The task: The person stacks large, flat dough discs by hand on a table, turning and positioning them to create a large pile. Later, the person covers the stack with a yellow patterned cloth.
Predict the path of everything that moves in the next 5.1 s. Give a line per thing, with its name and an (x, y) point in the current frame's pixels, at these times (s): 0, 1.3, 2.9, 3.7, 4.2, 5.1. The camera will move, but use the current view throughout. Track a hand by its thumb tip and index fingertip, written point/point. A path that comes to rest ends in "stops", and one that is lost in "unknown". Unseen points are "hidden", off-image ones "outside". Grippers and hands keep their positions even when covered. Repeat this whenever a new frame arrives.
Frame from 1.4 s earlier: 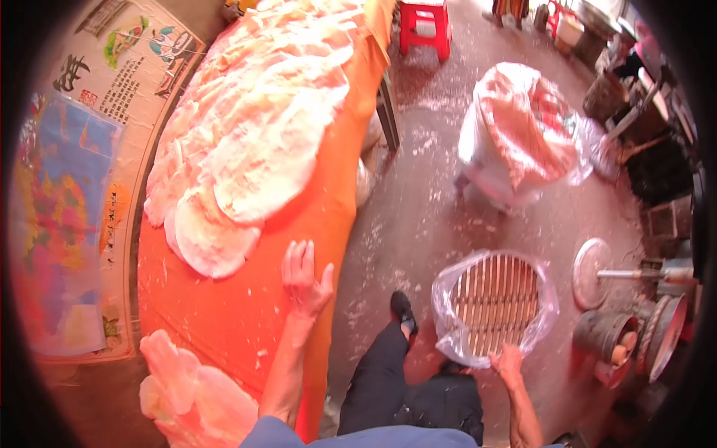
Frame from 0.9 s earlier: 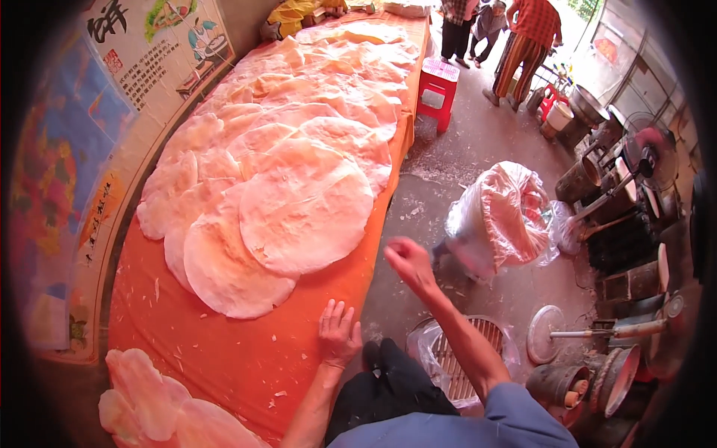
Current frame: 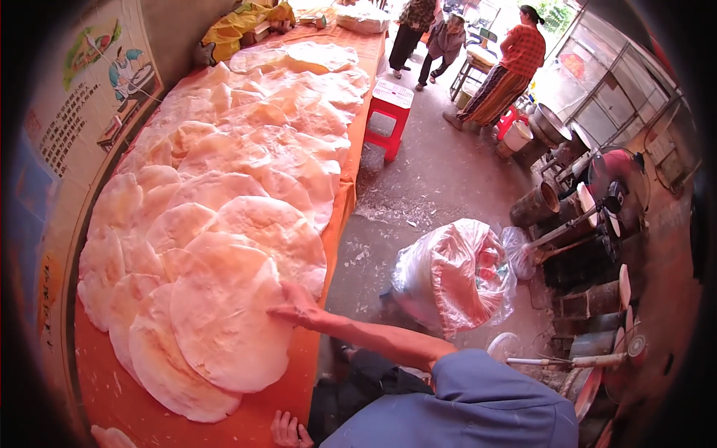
large flat dough disc: (230, 317) (241, 240) (233, 129) (255, 104) hidden hidden
large dough disc with golden center: (168, 364) (187, 352) (180, 357) (238, 282) (264, 267) (247, 272)
left hand: (301, 424)/(295, 418) (215, 395)/(203, 393) (214, 347)/(199, 335) (287, 220)/(269, 216) (229, 285)/(207, 282) (174, 294)/(168, 289)
right hand: (267, 310)/(267, 292) (286, 202)/(289, 201) (247, 61)/(242, 65) (248, 201)/(240, 201) (292, 61)/(288, 56) (235, 191)/(232, 177)

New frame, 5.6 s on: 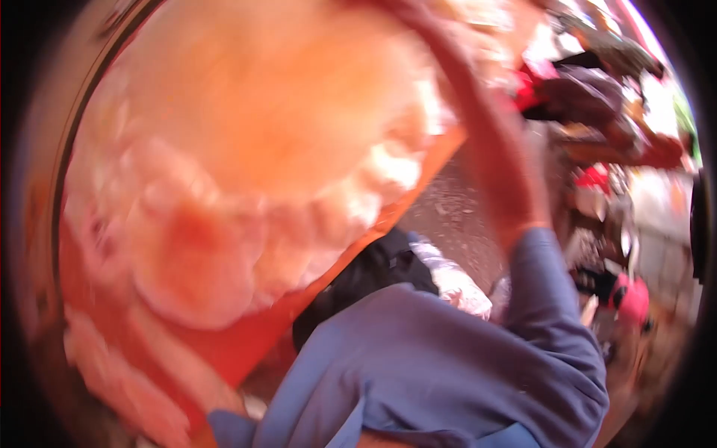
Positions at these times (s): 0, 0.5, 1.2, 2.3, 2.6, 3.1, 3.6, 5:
large dough disc with golden center: (269, 90) (351, 54) (351, 54) hidden hidden hidden hidden hidden
large flat dough disc: (193, 263) (180, 263) (183, 247) outside (355, 27) hidden hidden hidden
large flat dough disc: hidden (316, 200) (316, 200) (316, 200) (316, 200) (316, 200) (310, 182) (541, 131)
large flat dough disc: hidden hidden hidden hidden (242, 273) (242, 273) (242, 273) (285, 231)
left hand: (116, 238)/(100, 219) (264, 258)/(218, 243) (154, 253)/(163, 234) outside (348, 166)/(326, 141) (347, 250)/(324, 214) (326, 258)/(308, 233) (214, 330)/(221, 317)
right hand: (308, 21)/(305, 15) (242, 171)/(244, 142) (177, 247)/(183, 243) outside (487, 96)/(466, 101) (392, 164)/(403, 148) (331, 165)/(334, 175) (564, 111)/(572, 93)

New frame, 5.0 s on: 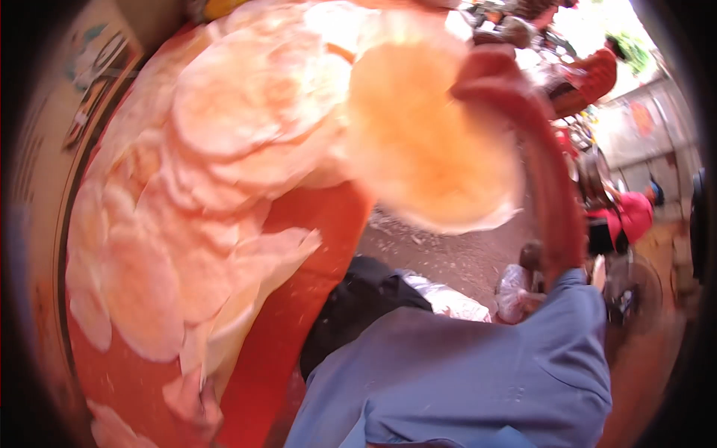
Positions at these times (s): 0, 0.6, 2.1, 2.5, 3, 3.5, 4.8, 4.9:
large flat dough disc: (431, 134) (252, 81) hidden hidden hidden hidden hidden hidden
large flat dough disc: (241, 297) (150, 294) (281, 55) (281, 55) (281, 55) hidden hidden hidden
pale flat dough disc: hidden hidden (261, 39) (260, 72) (260, 72) (260, 72) hidden hidden
ragged flat dough disc: hidden hidden (381, 81) (380, 87) (398, 35) (313, 10) (321, 48) (321, 48)
large flat dough disc: hidden hidden hidden hidden hidden hidden (194, 90) (229, 47)
large round dough disc: hidden hidden hidden (208, 252) (208, 252) (225, 259) (200, 251) (200, 251)
left hand: (201, 385)/(203, 372) (74, 369)/(55, 346) (271, 238)/(248, 227) (252, 259)/(232, 248) (226, 274)/(205, 265) (197, 290)/(192, 280) (178, 310)/(163, 308) (179, 308)/(163, 306)
right hand: (438, 106)/(441, 84) (351, 52)/(353, 64) (319, 47)/(319, 37) (386, 78)/(396, 85) (395, 6)/(399, 6) outside (249, 46)/(234, 43) (293, 23)/(287, 23)

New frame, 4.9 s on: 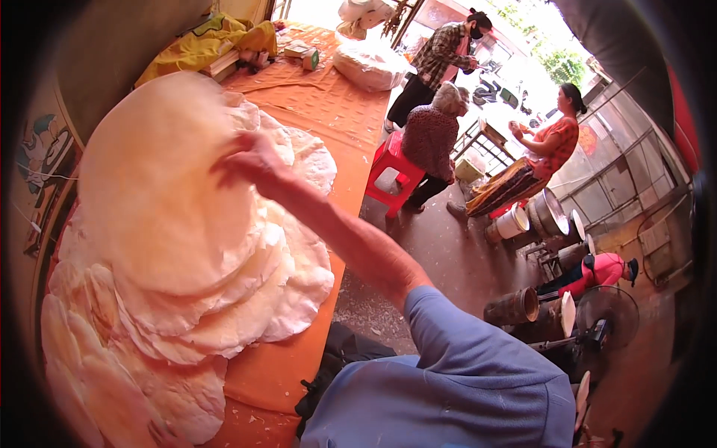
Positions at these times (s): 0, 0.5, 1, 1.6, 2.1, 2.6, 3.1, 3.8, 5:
large flat dough disc: (168, 185) (193, 218) stops
large round dough disc: (179, 392) (179, 392) (179, 392) (146, 243) (173, 83) (254, 203) stops
wrinkled flat dough disc: (303, 286) (303, 286) (303, 286) (303, 286) (303, 286) (303, 286) (303, 286) (303, 286) (338, 177)
torn-edged dough disc: hidden hidden hidden hidden hidden hidden (170, 353) (158, 332) (103, 381)
left hand: (164, 421)/(148, 419) (160, 411)/(139, 409) (137, 397)/(118, 386) (183, 285)/(174, 262) (172, 181)/(187, 147) (256, 267)/(244, 251) (158, 361)/(148, 367) (150, 339)/(140, 331) unknown
right hand: (228, 164)/(223, 160) (324, 208)/(334, 200) (331, 216)/(336, 214) (326, 219)/(332, 216) (329, 219)/(333, 215) (336, 214)/(339, 212) (338, 212)/(338, 210) (342, 265)/(344, 260) (360, 87)/(354, 62)

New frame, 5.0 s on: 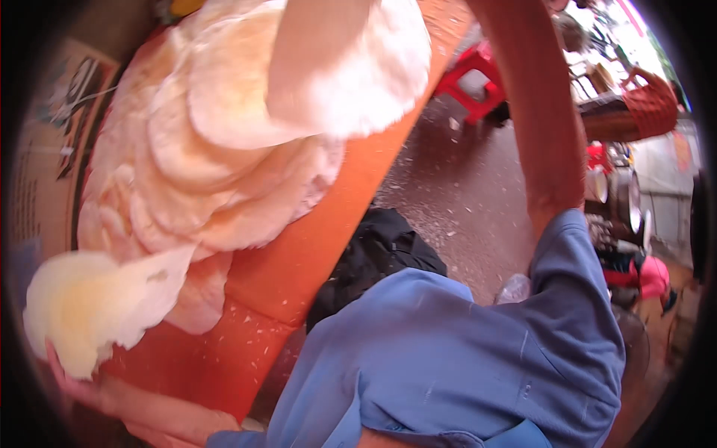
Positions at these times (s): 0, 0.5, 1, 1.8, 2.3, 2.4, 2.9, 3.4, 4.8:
wrinkled flat dough disc: (347, 62) (308, 71) (351, 107) (375, 99) (375, 99) (375, 99) hidden hidden hidden
torn-edged dough disc: (101, 302) (92, 246) (252, 58) (269, 70) (269, 70) (269, 70) (269, 70) hidden hidden
large flat dough disc: hidden hidden (140, 218) (139, 241) (66, 224) (35, 206) (181, 63) (221, 83) (221, 83)
bunch of overlapping dough discs: hidden hidden hidden (165, 175) (165, 175) (165, 175) (165, 175) (158, 173) (170, 161)
right hand: outside (370, 85)/(369, 90) (380, 100)/(379, 115) (388, 86)/(389, 106) (383, 93)/(383, 111) (384, 92)/(383, 111) (385, 91)/(385, 111) (226, 172)/(211, 132) (221, 142)/(183, 126)

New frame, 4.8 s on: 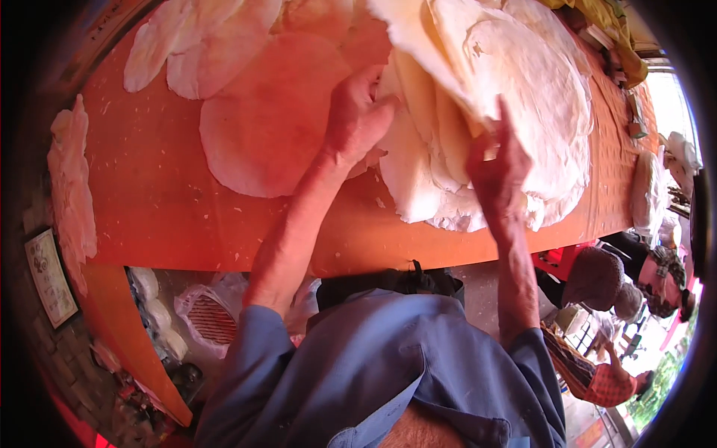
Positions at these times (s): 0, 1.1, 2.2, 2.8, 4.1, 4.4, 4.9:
bunch of overlapping dough discs: (443, 78) (407, 77) (407, 77) (435, 79) (425, 18) stops
round flat dough disc: (274, 118) (274, 118) (210, 178) (209, 172) stops
round flat dough disc: hidden (363, 161) (274, 234) (274, 228) stops
large flat dough disc: hidden hidden (315, 106) (338, 79) outside (540, 102) (540, 102)
right hand: (488, 137)/(501, 98) (404, 204)/(418, 181) (377, 165)/(403, 120) (490, 116)/(507, 71) (613, 145)/(578, 111) (590, 216)/(564, 207) (547, 223)/(525, 225)

